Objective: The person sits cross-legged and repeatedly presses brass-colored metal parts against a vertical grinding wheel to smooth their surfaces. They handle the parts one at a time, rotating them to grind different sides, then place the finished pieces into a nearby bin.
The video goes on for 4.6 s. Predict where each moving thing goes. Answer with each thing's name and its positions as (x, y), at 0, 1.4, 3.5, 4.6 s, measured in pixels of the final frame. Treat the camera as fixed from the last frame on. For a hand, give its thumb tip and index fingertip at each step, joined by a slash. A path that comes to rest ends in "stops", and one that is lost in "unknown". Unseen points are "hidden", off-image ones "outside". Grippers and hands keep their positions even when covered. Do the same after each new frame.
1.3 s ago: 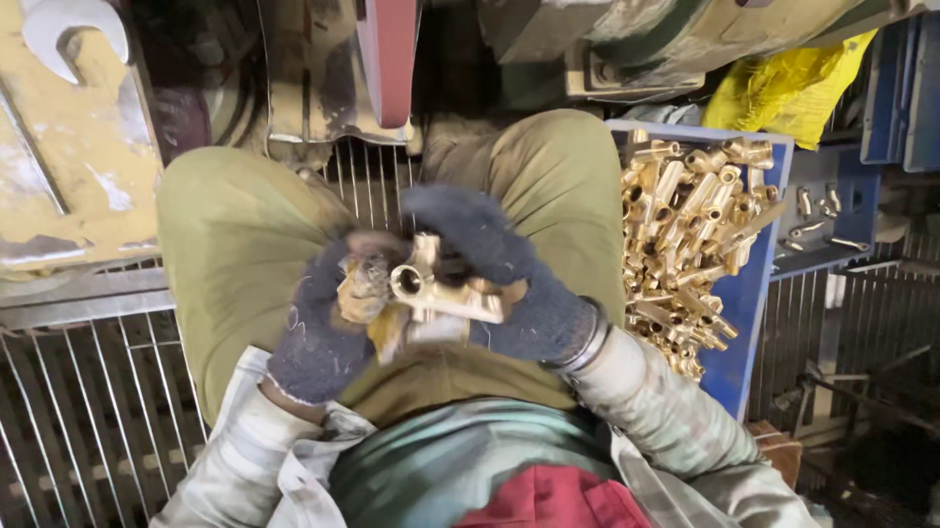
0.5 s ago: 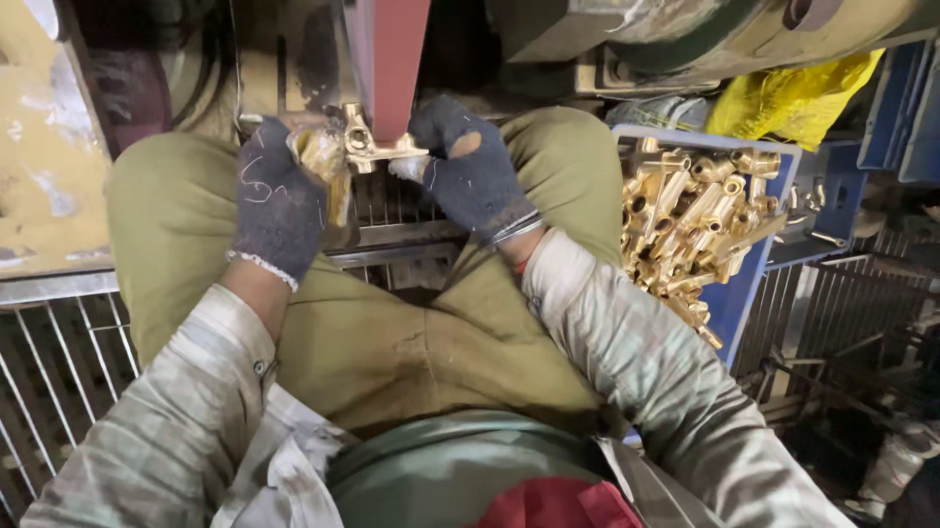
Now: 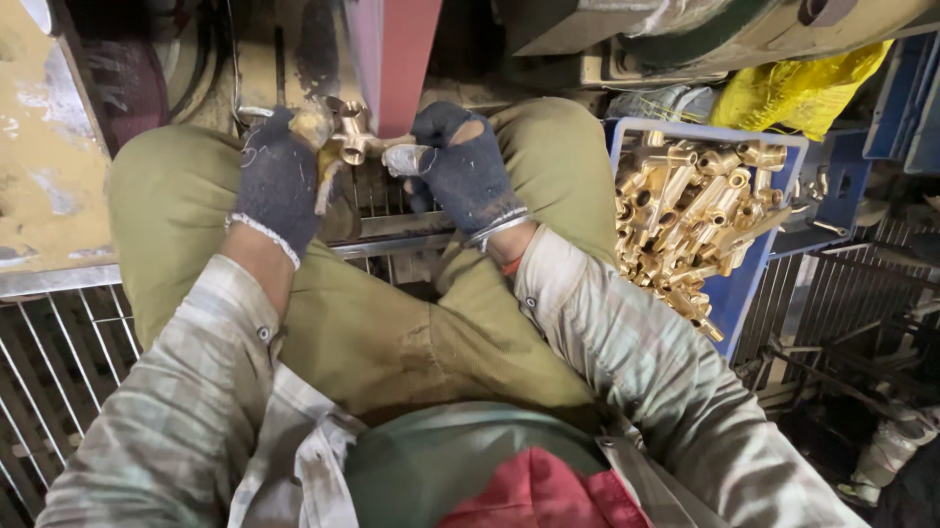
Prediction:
brass tap body: (360, 141) (367, 145) (586, 295) hidden
worn yellow cloth pad: (323, 161) (342, 186) (332, 283) hidden
left hand: (332, 153)/(328, 136) (320, 163)/(325, 135) (312, 313)/(321, 272) unknown
right hand: (391, 152)/(406, 147) (419, 132)/(412, 133) (600, 303)/(593, 240) (630, 370)/(620, 338)

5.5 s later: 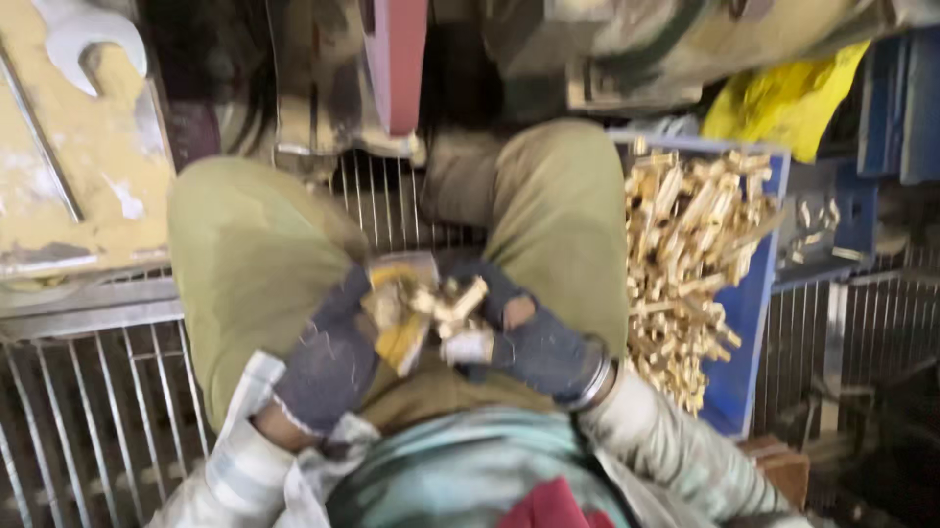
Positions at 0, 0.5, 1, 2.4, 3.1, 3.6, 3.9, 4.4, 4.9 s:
brass tap body: (445, 305) (443, 229) (404, 178) (410, 205) (449, 299) (416, 181) (400, 181) (395, 179) (394, 162)
worn yellow cloth pad: (399, 311) (389, 237) (367, 185) (364, 186) (406, 279) (385, 173) (371, 185) stops
left hand: (382, 307)/(397, 270) (403, 249)/(400, 200) (353, 173)/(364, 159) (374, 200)/(374, 172) (431, 301)/(433, 235) (393, 179)/(396, 155) (364, 183)/(367, 177) (375, 204)/(376, 178) (384, 201)/(374, 170)
right hand: (455, 347)/(437, 269) (434, 267)/(444, 196) (393, 215)/(390, 158) (398, 249)/(399, 196) (466, 343)/(463, 268) (409, 226)/(424, 147) (390, 209)/(400, 142) (391, 187)/(388, 141) (394, 165)/(386, 145)

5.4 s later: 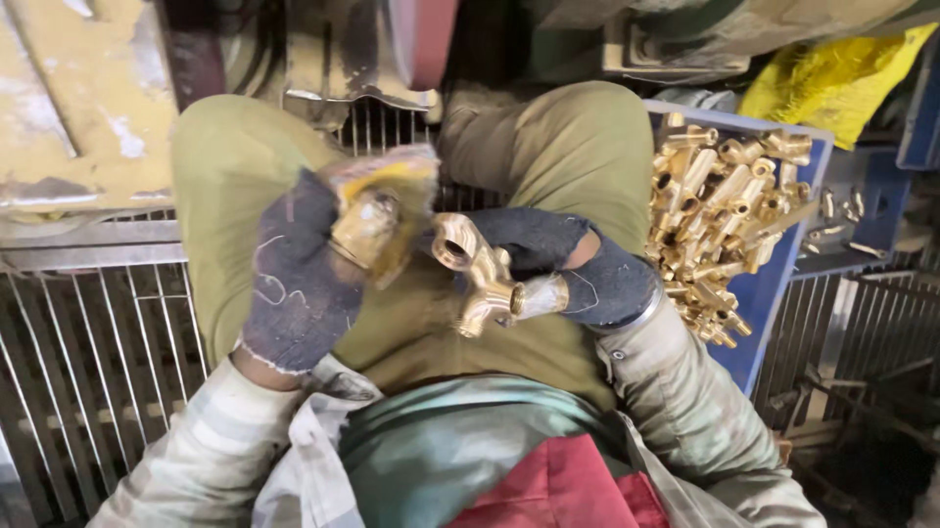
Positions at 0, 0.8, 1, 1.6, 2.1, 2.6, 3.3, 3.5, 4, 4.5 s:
brass tap body: (477, 276) (506, 164) (486, 123) (459, 96) (454, 98) (507, 222) (482, 121) (464, 105) (455, 95) (479, 110)
worn yellow cloth pad: (389, 198) (440, 184) (436, 157) (424, 146) (418, 137) (436, 224) (429, 157) (431, 150) (430, 138) (439, 161)
left hand: (383, 228)/(388, 177) (458, 204)/(459, 144) (440, 156)/(443, 121) (423, 132)/(436, 113) (418, 121)/(427, 114) (466, 244)/(484, 193) (438, 157)/(436, 126) (424, 135)/(435, 116) (426, 129)/(431, 107) (417, 157)/(425, 138)
right hand: (527, 306)/(463, 231) (496, 196)/(511, 124) (473, 163)/(473, 95) (444, 113)/(445, 83) (425, 107)/(439, 99) (485, 252)/(522, 190) (468, 172)/(478, 97) (457, 132)/(453, 86) (466, 111)/(455, 79) (475, 135)/(473, 82)

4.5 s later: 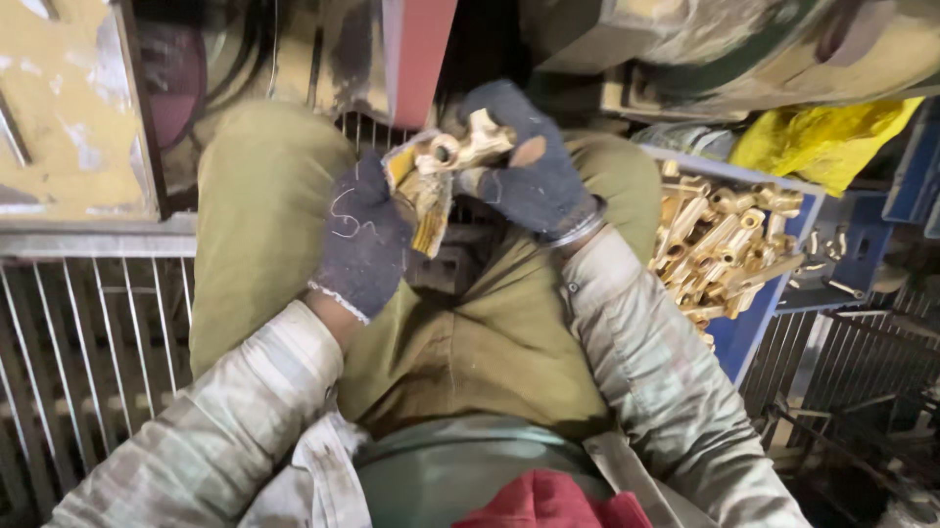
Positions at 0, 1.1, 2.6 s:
brass tap body: (466, 147) (445, 124) (451, 146)
worn yellow cloth pad: (420, 194) (408, 149) (409, 185)
left hand: (397, 188)/(407, 167) (410, 155)/(414, 147) (416, 168)/(425, 150)
right hand: (458, 176)/(460, 120) (418, 154)/(418, 133) (433, 188)/(444, 136)

